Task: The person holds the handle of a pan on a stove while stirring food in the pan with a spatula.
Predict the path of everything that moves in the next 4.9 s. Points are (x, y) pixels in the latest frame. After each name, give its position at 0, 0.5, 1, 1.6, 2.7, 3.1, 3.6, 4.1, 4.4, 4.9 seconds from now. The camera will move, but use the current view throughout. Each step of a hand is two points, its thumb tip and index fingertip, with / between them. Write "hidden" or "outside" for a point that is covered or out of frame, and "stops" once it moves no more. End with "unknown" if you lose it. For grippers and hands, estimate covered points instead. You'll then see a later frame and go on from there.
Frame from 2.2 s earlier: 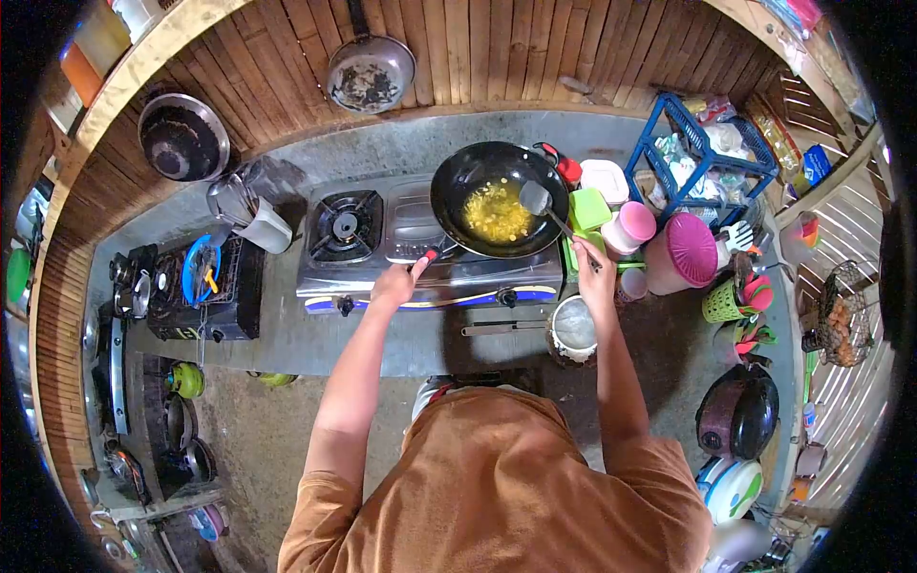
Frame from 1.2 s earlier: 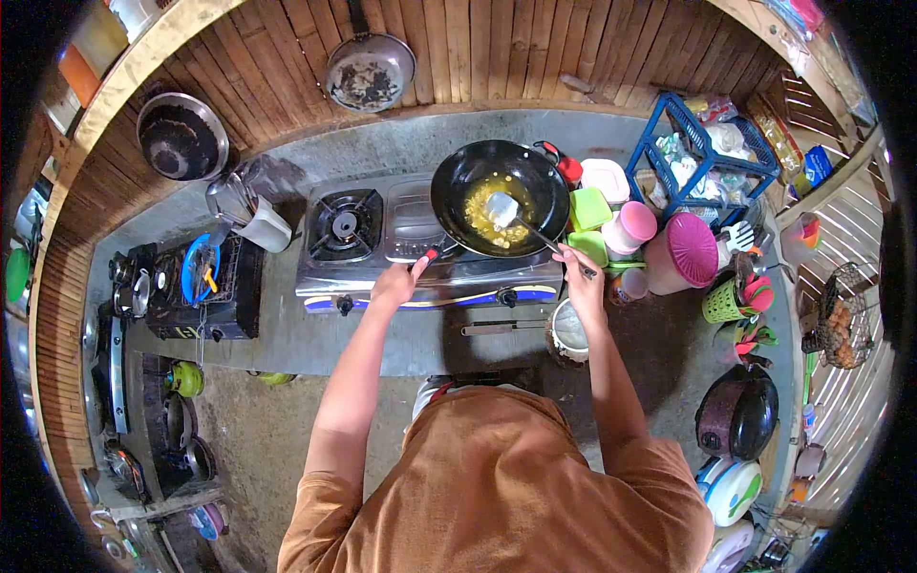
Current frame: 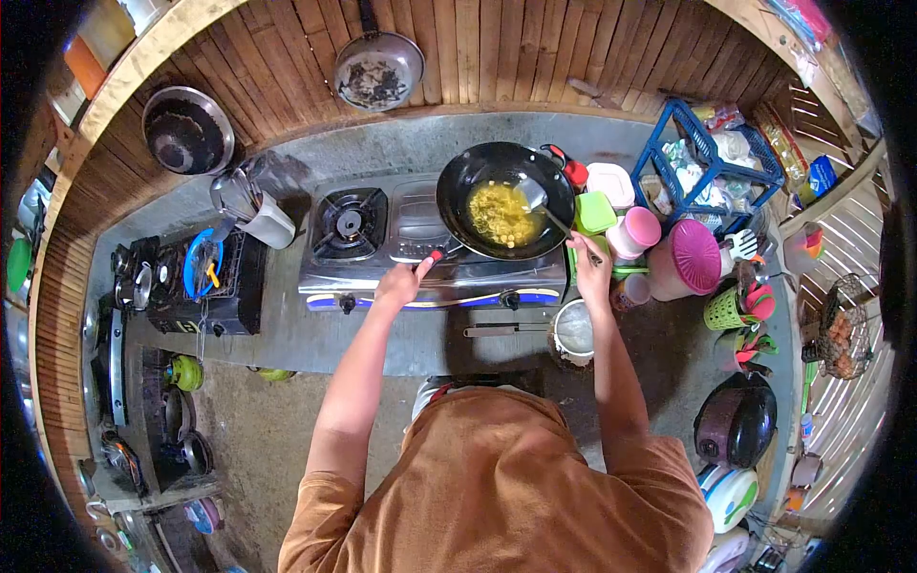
metal spatula with dark handle: (556, 219) (562, 208) (537, 211) (545, 234) (572, 227) (545, 223) (542, 233) (551, 207) (536, 220) (559, 235)
right hand: (578, 238)/(575, 232) (581, 228)/(579, 221) (566, 225)/(561, 221) (573, 248)/(566, 245) (592, 246)/(590, 239) (575, 243)/(566, 239) (570, 240)/(560, 238) (571, 223)/(568, 217) (565, 231)/(557, 227) (584, 254)/(578, 249)

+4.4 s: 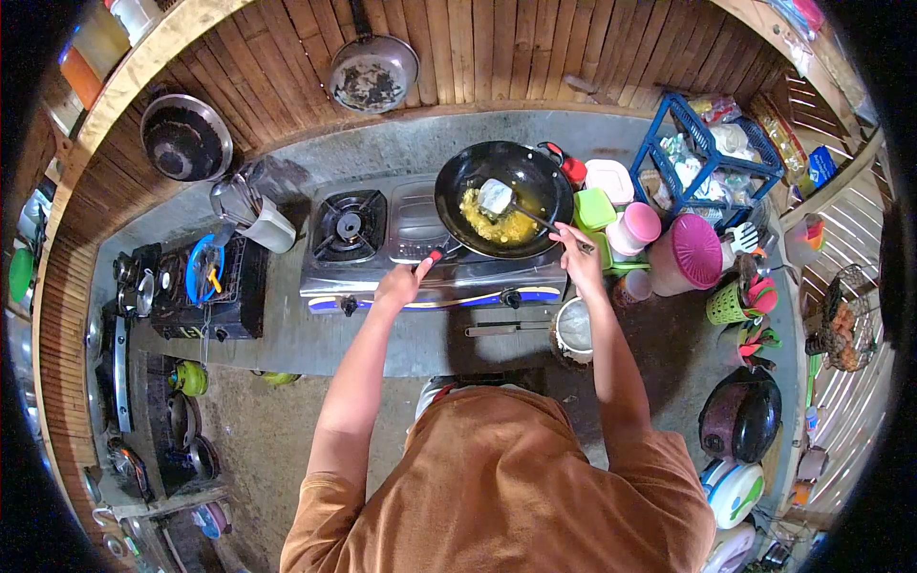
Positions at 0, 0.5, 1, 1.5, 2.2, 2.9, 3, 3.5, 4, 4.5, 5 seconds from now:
metal spatula with dark handle: (534, 218) (558, 233) (563, 211) (544, 211) (542, 215) (547, 217) (560, 214) (534, 239) (556, 230) (560, 208) (541, 220)
right hand: (563, 229)/(556, 224) (583, 251)/(577, 246) (582, 233)/(578, 226) (569, 227)/(564, 222) (569, 233)/(562, 227) (573, 246)/(569, 237) (577, 244)/(575, 234) (565, 254)/(557, 249) (572, 252)/(571, 244) (577, 234)/(575, 225) (569, 237)/(563, 231)

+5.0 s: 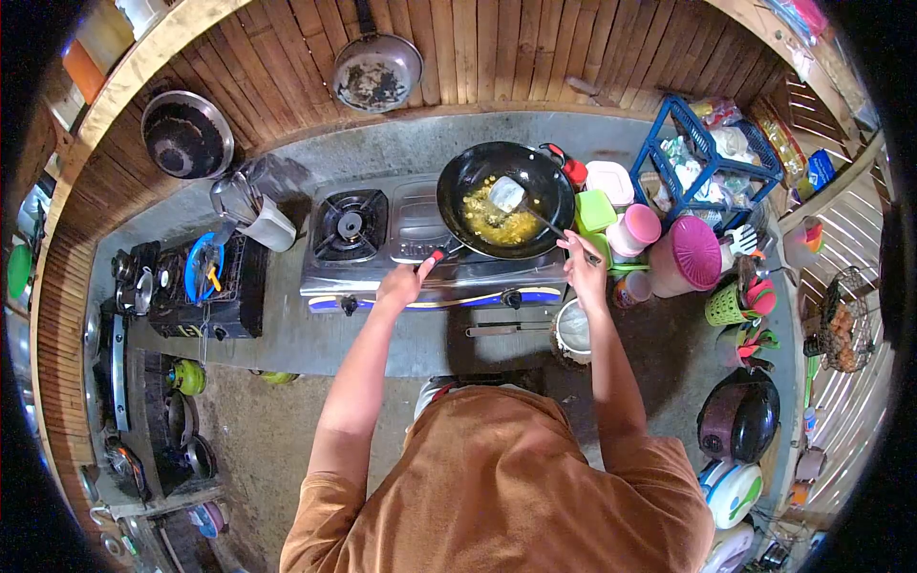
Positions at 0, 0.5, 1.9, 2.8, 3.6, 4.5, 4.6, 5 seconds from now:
metal spatula with dark handle: (543, 221) (558, 236) (552, 242) (543, 218) (542, 231) (548, 226) (560, 214) (559, 228)
right hand: (571, 238)/(564, 232) (582, 251)/(576, 247) (579, 257)/(571, 255) (575, 233)/(566, 231) (575, 247)/(564, 246) (573, 240)/(567, 235) (577, 237)/(574, 230) (583, 241)/(576, 237)

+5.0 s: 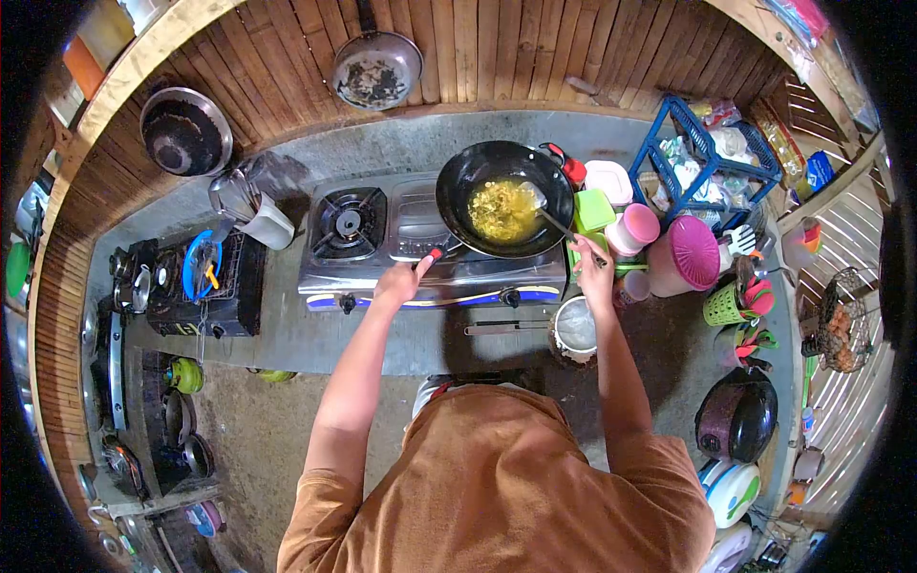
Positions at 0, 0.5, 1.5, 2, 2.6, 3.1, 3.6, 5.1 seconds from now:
metal spatula with dark handle: (559, 226) (561, 208) (563, 222) (561, 207) (545, 216) (559, 228) (557, 218) (522, 231)
left hand: (429, 257)/(409, 274) (431, 256)/(410, 270) (431, 258)/(409, 272) (431, 257)/(412, 270) (432, 258)/(412, 267) (430, 257)/(410, 272) (431, 259)/(411, 276) (426, 278)/(429, 253)
right hand: (582, 240)/(576, 236) (584, 229)/(578, 222) (585, 242)/(580, 235) (579, 227)/(574, 221) (577, 229)/(568, 225) (579, 252)/(574, 244) (565, 249)/(565, 239) (545, 246)/(540, 242)

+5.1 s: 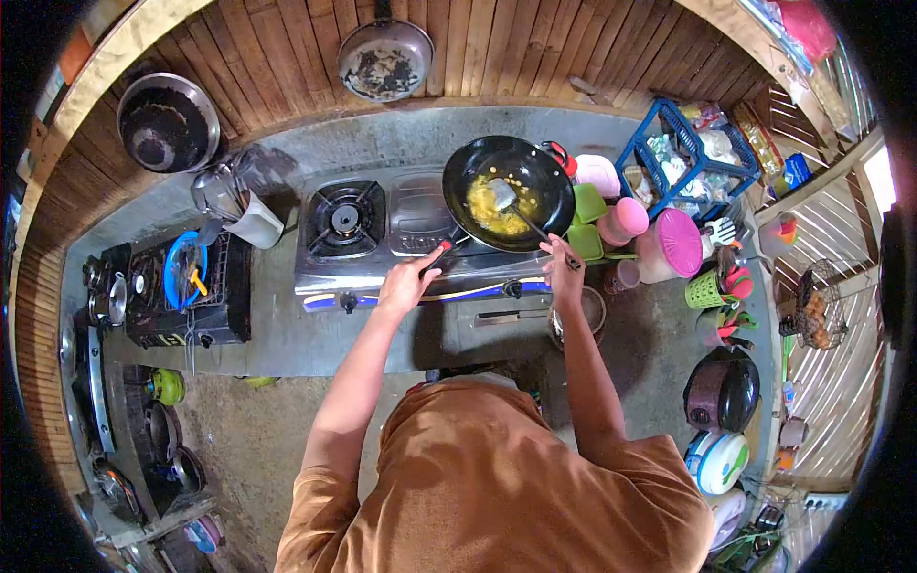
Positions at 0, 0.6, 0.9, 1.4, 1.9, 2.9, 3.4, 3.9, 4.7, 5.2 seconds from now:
metal spatula with dark handle: (533, 226) (555, 243) (535, 231) (552, 218) (540, 221) (560, 212) (534, 217) (573, 220) (565, 221) (546, 221)
right hand: (557, 241)/(550, 237) (569, 262)/(568, 256) (562, 251)/(553, 245) (571, 229)/(565, 223) (566, 244)/(559, 235) (577, 234)/(572, 227) (562, 230)/(555, 225) (584, 248)/(583, 239) (578, 244)/(577, 238) (572, 242)/(565, 235)

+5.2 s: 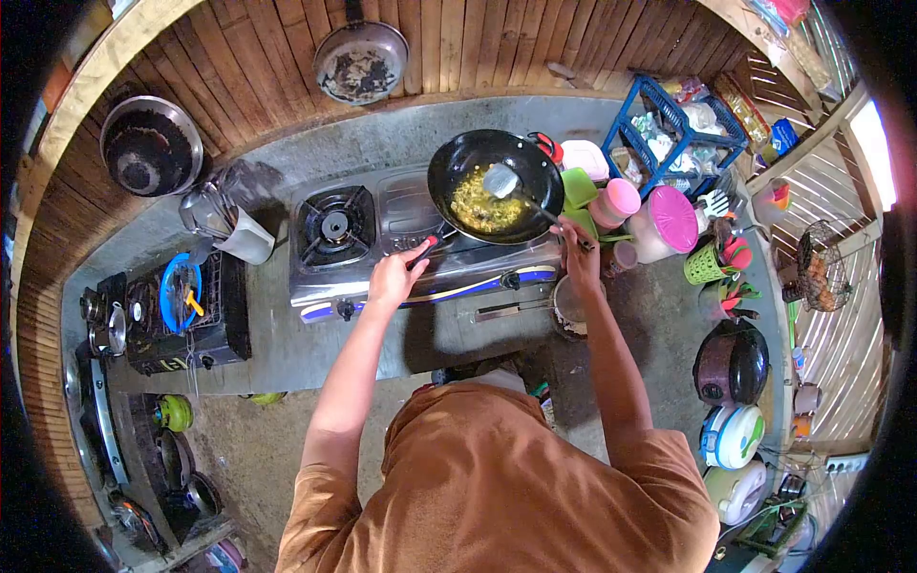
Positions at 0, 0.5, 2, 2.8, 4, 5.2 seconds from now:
metal spatula with dark handle: (537, 208) (531, 200) (530, 200) (546, 224) (556, 192) (539, 218)
right hand: (565, 226)/(557, 220) (559, 211)/(551, 207) (554, 208)/(548, 205) (572, 241)/(567, 237) (575, 209)/(570, 203) (567, 234)/(562, 226)

